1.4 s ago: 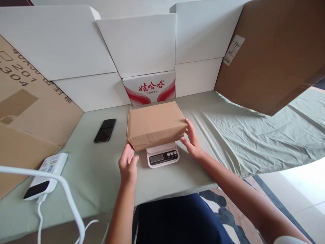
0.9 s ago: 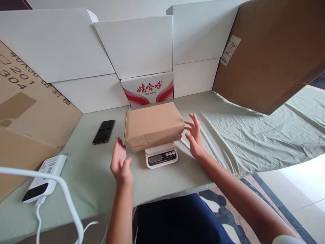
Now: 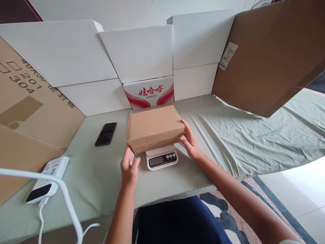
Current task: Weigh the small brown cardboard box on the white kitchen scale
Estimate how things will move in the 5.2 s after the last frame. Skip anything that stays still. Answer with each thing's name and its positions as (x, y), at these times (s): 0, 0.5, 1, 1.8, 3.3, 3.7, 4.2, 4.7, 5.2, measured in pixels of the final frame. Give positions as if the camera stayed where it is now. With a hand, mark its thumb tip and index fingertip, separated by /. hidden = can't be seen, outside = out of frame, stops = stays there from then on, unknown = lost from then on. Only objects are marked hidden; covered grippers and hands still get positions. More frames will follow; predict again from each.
small brown cardboard box: (155, 128) (152, 103) (152, 115) (152, 115) (155, 129) (155, 129) (152, 117) stops
left hand: (140, 155)/(131, 140) (136, 131)/(133, 120) (140, 132)/(138, 124) (140, 134)/(140, 124) (139, 159)/(127, 142) (140, 160)/(129, 142) (136, 150)/(127, 130) (141, 135)/(136, 123) (137, 134)/(131, 122)
right hand: (180, 137)/(181, 120) (175, 115)/(179, 99) (167, 118)/(171, 107) (167, 121)/(171, 107) (183, 136)/(187, 118) (180, 136)/(181, 120) (180, 127)/(182, 109) (169, 118)/(172, 107) (168, 120)/(173, 107)

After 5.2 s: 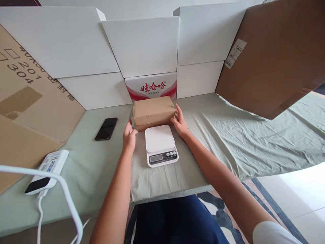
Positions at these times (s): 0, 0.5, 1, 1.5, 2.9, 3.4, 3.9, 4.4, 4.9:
small brown cardboard box: (154, 113) (153, 111) (158, 125) (157, 126) (153, 104) (155, 113) (156, 113) (154, 106) (158, 125)
left hand: (138, 131)/(133, 118) (138, 129)/(138, 119) (139, 154)/(137, 138) (139, 154)/(134, 138) (136, 132)/(133, 116) (142, 130)/(139, 118) (139, 130)/(137, 119) (141, 133)/(138, 118) (141, 152)/(133, 135)
right hand: (170, 118)/(175, 104) (168, 118)/(174, 103) (185, 134)/(185, 118) (185, 133)/(183, 119) (182, 115)/(181, 100) (175, 112)/(175, 104) (175, 115)/(177, 105) (175, 119)/(180, 101) (183, 135)/(186, 118)

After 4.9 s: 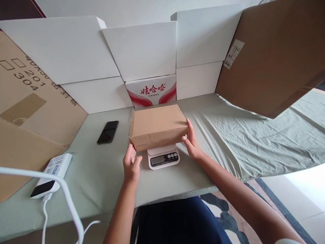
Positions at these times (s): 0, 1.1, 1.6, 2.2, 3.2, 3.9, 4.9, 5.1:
small brown cardboard box: (158, 127) (158, 127) (158, 127) (158, 127) (154, 114) (154, 114) (159, 123) (158, 125)
left hand: (142, 154)/(134, 137) (142, 155)/(135, 140) (142, 155)/(131, 138) (142, 154)/(135, 139) (141, 132)/(138, 120) (132, 131)/(127, 121) (143, 153)/(134, 137) (141, 154)/(133, 139)
right hand: (183, 137)/(185, 119) (184, 136)/(183, 122) (185, 135)/(186, 118) (184, 134)/(184, 120) (170, 116)/(173, 104) (174, 116)/(178, 105) (183, 135)/(185, 118) (182, 136)/(182, 120)

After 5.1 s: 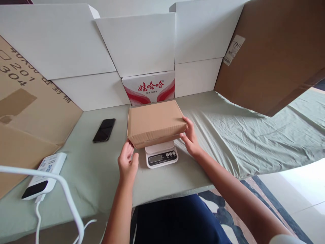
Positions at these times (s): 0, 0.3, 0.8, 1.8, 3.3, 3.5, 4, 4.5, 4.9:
small brown cardboard box: (156, 123) (155, 124) (156, 124) (154, 103) (154, 112) (153, 111) (156, 123) (156, 125) (157, 126)
left hand: (139, 153)/(130, 137) (135, 151)/(124, 136) (136, 150)/(126, 135) (140, 127)/(135, 114) (141, 131)/(142, 121) (139, 130)/(138, 118) (139, 158)/(132, 140) (141, 156)/(131, 138) (136, 156)/(123, 137)
right hand: (180, 134)/(181, 118) (186, 130)/(192, 112) (184, 130)/(184, 113) (176, 109)/(178, 95) (170, 115)/(174, 103) (170, 116)/(174, 101) (181, 137)/(187, 118) (181, 135)/(183, 119) (187, 133)/(192, 114)

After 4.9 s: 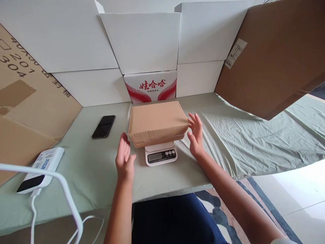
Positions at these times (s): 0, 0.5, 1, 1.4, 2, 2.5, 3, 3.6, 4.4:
small brown cardboard box: (157, 124) (157, 123) (157, 123) (157, 124) (157, 123) (157, 124) (158, 117) (154, 110) (154, 109)
left hand: (136, 153)/(123, 134) (139, 152)/(128, 135) (139, 152)/(129, 134) (138, 152)/(128, 134) (139, 152)/(129, 134) (140, 152)/(129, 135) (137, 146)/(130, 128) (139, 126)/(137, 120) (125, 124)/(120, 116)
right hand: (188, 132)/(193, 114) (186, 132)/(189, 115) (186, 131)/(187, 115) (186, 131)/(187, 115) (186, 131)/(186, 115) (186, 130)/(186, 115) (186, 123)/(186, 107) (170, 111)/(173, 101) (182, 108)/(184, 102)

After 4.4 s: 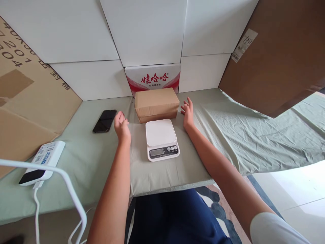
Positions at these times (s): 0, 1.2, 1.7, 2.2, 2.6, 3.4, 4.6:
small brown cardboard box: (157, 104) (157, 104) (156, 104) (157, 97) (161, 112) (160, 118) (159, 116)
left hand: (127, 119)/(121, 111) (131, 118)/(126, 110) (139, 122)/(136, 111) (140, 122)/(134, 108) (138, 146)/(129, 128) (137, 148)/(130, 132) (137, 144)/(134, 123)
right hand: (185, 104)/(187, 97) (184, 103)/(183, 98) (179, 106)/(177, 98) (181, 106)/(183, 90) (190, 131)/(195, 111) (189, 129)/(190, 115) (188, 123)/(187, 108)

